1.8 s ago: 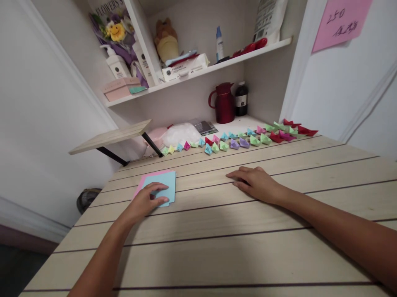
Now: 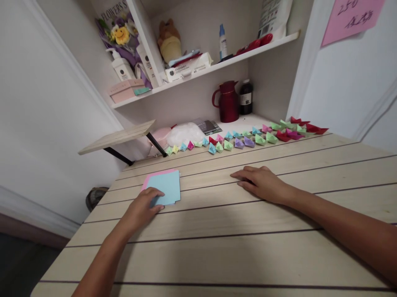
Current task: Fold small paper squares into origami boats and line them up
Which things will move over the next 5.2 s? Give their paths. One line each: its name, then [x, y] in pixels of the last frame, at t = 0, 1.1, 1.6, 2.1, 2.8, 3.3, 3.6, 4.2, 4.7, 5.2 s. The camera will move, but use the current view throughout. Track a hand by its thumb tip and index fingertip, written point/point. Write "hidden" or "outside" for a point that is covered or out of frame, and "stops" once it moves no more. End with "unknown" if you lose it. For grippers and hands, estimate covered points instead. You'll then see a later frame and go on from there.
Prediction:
light blue paper square: [163, 188] [164, 187] [161, 189] [160, 191] [158, 189] [159, 190] [167, 177] [198, 166] [227, 183] [241, 222]
left hand: [162, 206]/[165, 198] [174, 203]/[174, 192] [169, 191]/[173, 189] [167, 192]/[172, 191] [174, 196]/[176, 196] [172, 194]/[175, 198] [159, 190]/[159, 183] [181, 188]/[191, 181] [220, 172]/[224, 164] [229, 183]/[219, 171]
right hand: [240, 182]/[232, 178] [240, 182]/[232, 178] [239, 181]/[231, 177] [184, 202]/[170, 189] [181, 188]/[178, 189] [181, 191]/[177, 186] [182, 178]/[186, 178] [216, 159]/[219, 166] [239, 166]/[248, 174] [226, 188]/[235, 187]

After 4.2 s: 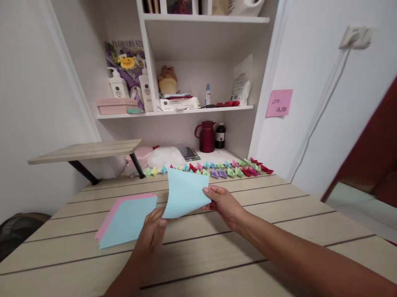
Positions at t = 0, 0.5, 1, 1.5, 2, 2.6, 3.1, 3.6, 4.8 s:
light blue paper square: [185, 193] [209, 212] [221, 257] [215, 225] [206, 221] [217, 231] stops
left hand: [167, 217]/[176, 208] [204, 201]/[206, 193] [212, 213]/[202, 200] [209, 212]/[201, 205] [194, 212]/[196, 209] [206, 220]/[209, 215] [206, 219]/[211, 217] [206, 219]/[210, 221] [205, 220]/[211, 222]
right hand: [202, 188]/[203, 195] [220, 196]/[226, 205] [208, 218]/[215, 218] [221, 195]/[224, 196] [223, 196]/[223, 194] [215, 208]/[219, 225] [212, 211]/[217, 224] stops

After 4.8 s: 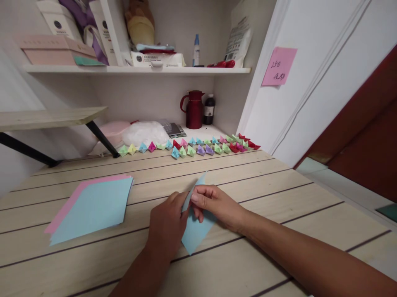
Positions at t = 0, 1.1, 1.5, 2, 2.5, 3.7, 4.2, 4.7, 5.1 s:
light blue paper square: [196, 218] [181, 193] [174, 190] [170, 187] [171, 188] [179, 191] [179, 190] [184, 196] [193, 208]
left hand: [184, 202]/[191, 203] [173, 184]/[169, 182] [171, 184]/[166, 178] [169, 183]/[164, 176] [170, 182]/[166, 177] [180, 186]/[177, 178] [181, 187]/[177, 178] [192, 195]/[190, 198] [195, 204]/[198, 210]
right hand: [190, 197]/[194, 209] [199, 184]/[199, 176] [210, 167]/[201, 187] [212, 168]/[206, 185] [210, 170]/[204, 187] [210, 180]/[205, 190] [209, 184]/[204, 192] [201, 194]/[201, 198] [198, 204]/[201, 204]

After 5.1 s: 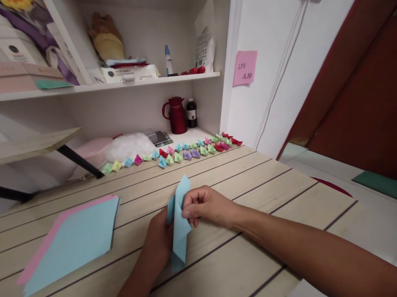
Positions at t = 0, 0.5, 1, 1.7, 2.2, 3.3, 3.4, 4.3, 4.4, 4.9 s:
light blue paper square: [180, 221] [177, 225] [169, 211] [171, 203] [181, 200] [177, 201] stops
left hand: [183, 216]/[188, 221] [181, 218]/[184, 226] [175, 210]/[173, 204] [172, 209]/[175, 207] [163, 202]/[175, 194] [157, 202]/[174, 200] [156, 201]/[173, 202] [165, 201]/[177, 199] [166, 201]/[176, 199] [164, 203]/[171, 198]
right hand: [182, 218]/[187, 216] [181, 218]/[186, 217] [179, 221]/[174, 196] [189, 191]/[184, 182] [190, 180]/[188, 185] [183, 192]/[182, 189] [183, 191]/[182, 189] [186, 187]/[185, 189] [186, 188]/[184, 188] [186, 189]/[183, 183]

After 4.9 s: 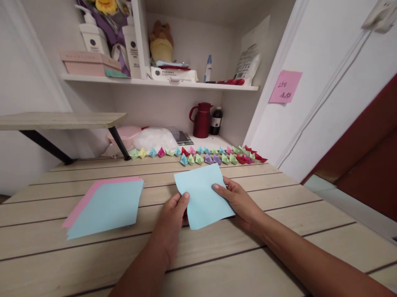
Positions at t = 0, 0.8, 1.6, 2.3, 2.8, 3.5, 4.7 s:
light blue paper square: [203, 196] [205, 194] [206, 193] [207, 198] [206, 199] [202, 203] [206, 212]
left hand: [194, 193]/[196, 191] [185, 186]/[196, 188] [185, 186]/[194, 186] [168, 179]/[178, 180] [170, 183]/[179, 183] [175, 186]/[177, 192] [176, 194]/[180, 192]
right hand: [214, 186]/[208, 181] [217, 184]/[213, 183] [217, 182]/[214, 186] [214, 186]/[211, 191] [214, 187]/[210, 192] [210, 191]/[205, 188] [199, 223]/[195, 202]

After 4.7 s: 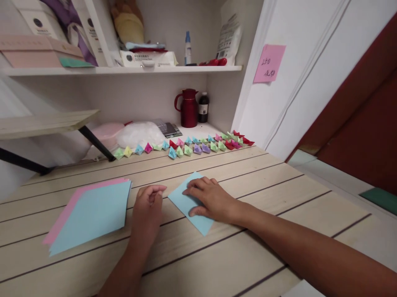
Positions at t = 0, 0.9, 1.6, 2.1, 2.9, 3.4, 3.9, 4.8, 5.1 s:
light blue paper square: [195, 204] [201, 204] [180, 186] [187, 187] [188, 190] [185, 185] [187, 186] [192, 196] [184, 201]
left hand: [163, 192]/[167, 189] [176, 193]/[174, 183] [165, 194]/[169, 193] [167, 194]/[172, 193] [171, 192]/[173, 194] [170, 191]/[172, 194] [170, 191]/[173, 194] [186, 197]/[186, 183] [184, 190]/[188, 187]
right hand: [189, 216]/[184, 196] [195, 189]/[197, 190] [200, 197]/[191, 184] [199, 200]/[193, 186] [197, 213]/[191, 195] [201, 194]/[194, 188] [200, 195]/[194, 189] [199, 180]/[202, 185] [193, 190]/[189, 187]

